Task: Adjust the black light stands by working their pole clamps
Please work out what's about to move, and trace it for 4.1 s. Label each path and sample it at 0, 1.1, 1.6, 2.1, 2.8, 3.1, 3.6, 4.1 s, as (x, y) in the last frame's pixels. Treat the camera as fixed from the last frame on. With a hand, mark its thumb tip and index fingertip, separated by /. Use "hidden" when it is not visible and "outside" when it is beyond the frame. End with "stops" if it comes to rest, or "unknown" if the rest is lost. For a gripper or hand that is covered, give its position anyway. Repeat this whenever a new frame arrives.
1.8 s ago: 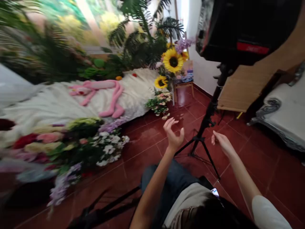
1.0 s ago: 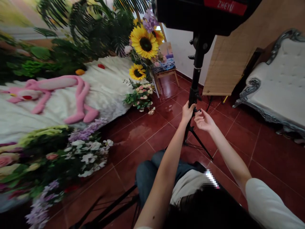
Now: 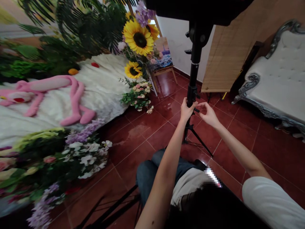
black light stand with studio lamp: (192, 93) (195, 71) (200, 37) stops
right hand: (196, 110)/(199, 106) (181, 79)/(184, 75) unknown

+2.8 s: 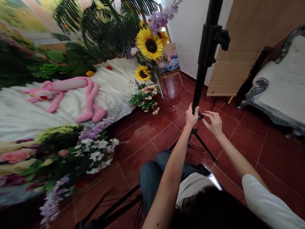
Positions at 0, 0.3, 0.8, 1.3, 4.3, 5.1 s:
black light stand with studio lamp: (207, 48) (207, 47) (207, 47) (207, 47) hidden (149, 190)
left hand: (198, 107)/(197, 107) (198, 107)/(197, 107) (198, 106)/(197, 107) (198, 107)/(197, 107) outside unknown
right hand: (203, 118)/(202, 114) (200, 119)/(202, 114) (199, 113)/(205, 121) (199, 119)/(202, 115) outside outside

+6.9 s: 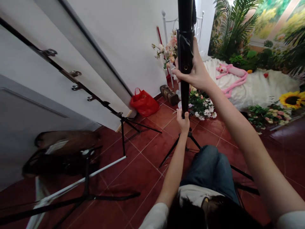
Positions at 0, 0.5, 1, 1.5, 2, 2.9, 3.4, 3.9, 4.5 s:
black light stand with dangling cord: (185, 52) (185, 74) (184, 101) (184, 106) (185, 108) (185, 106) (185, 107) (187, 106) (251, 159)
left hand: (188, 113)/(186, 112) (192, 115)/(187, 116) (191, 117)/(187, 115) (189, 117)/(186, 114) (191, 115)/(186, 114) (189, 116)/(186, 115) (189, 116)/(185, 115) (188, 117)/(182, 116) outside

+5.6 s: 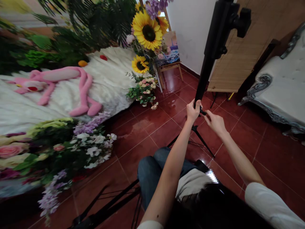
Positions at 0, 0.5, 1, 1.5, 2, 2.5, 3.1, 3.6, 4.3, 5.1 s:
black light stand with studio lamp: (217, 35) (216, 36) (220, 31) (214, 47) (201, 95) stops
left hand: (199, 100)/(201, 107) (199, 100)/(200, 107) (199, 100)/(200, 107) (208, 103)/(196, 96) (204, 105)/(196, 98) (204, 103)/(197, 99) (203, 103)/(198, 101) (203, 104)/(198, 101) stops
right hand: (203, 116)/(204, 115) (201, 114)/(204, 111) (195, 27)/(202, 20) (198, 44)/(202, 40) (191, 92)/(193, 89) (196, 108)/(201, 97) (204, 113)/(204, 115) (205, 109)/(206, 119) (204, 114)/(203, 117) (205, 108)/(203, 120)

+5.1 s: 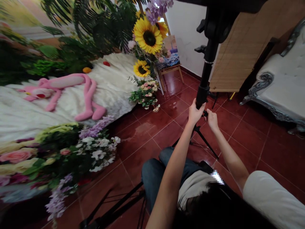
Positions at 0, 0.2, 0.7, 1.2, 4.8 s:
black light stand with studio lamp: (203, 94) (203, 96) outside stops
left hand: (205, 103)/(202, 102) (199, 110)/(198, 105) (133, 204)/(134, 202) outside outside
right hand: (208, 107)/(206, 119) (209, 106)/(206, 118) (200, 113)/(198, 123) outside/(76, 225) unknown

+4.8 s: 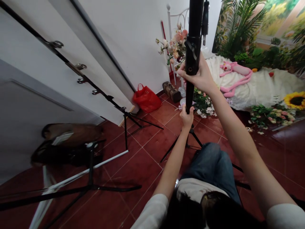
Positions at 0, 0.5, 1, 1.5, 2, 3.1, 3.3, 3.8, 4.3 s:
black light stand with studio lamp: (291, 198) (291, 198) (291, 198) (291, 198) (291, 198) (291, 198) (291, 198) (291, 198) outside
black light stand with dangling cord: (193, 56) (191, 57) (190, 56) (190, 57) (190, 56) (186, 58) (180, 55) stops
left hand: (192, 106)/(190, 106) (191, 107)/(190, 107) (192, 106)/(190, 107) (192, 106)/(190, 107) (191, 106)/(190, 107) (190, 109)/(184, 105) (201, 121)/(194, 115) outside outside
right hand: (175, 70)/(181, 53) (197, 105)/(192, 107) (191, 103)/(191, 106) (192, 105)/(193, 108) (195, 103)/(193, 110) (208, 116)/(207, 123) (238, 140)/(234, 146) outside outside

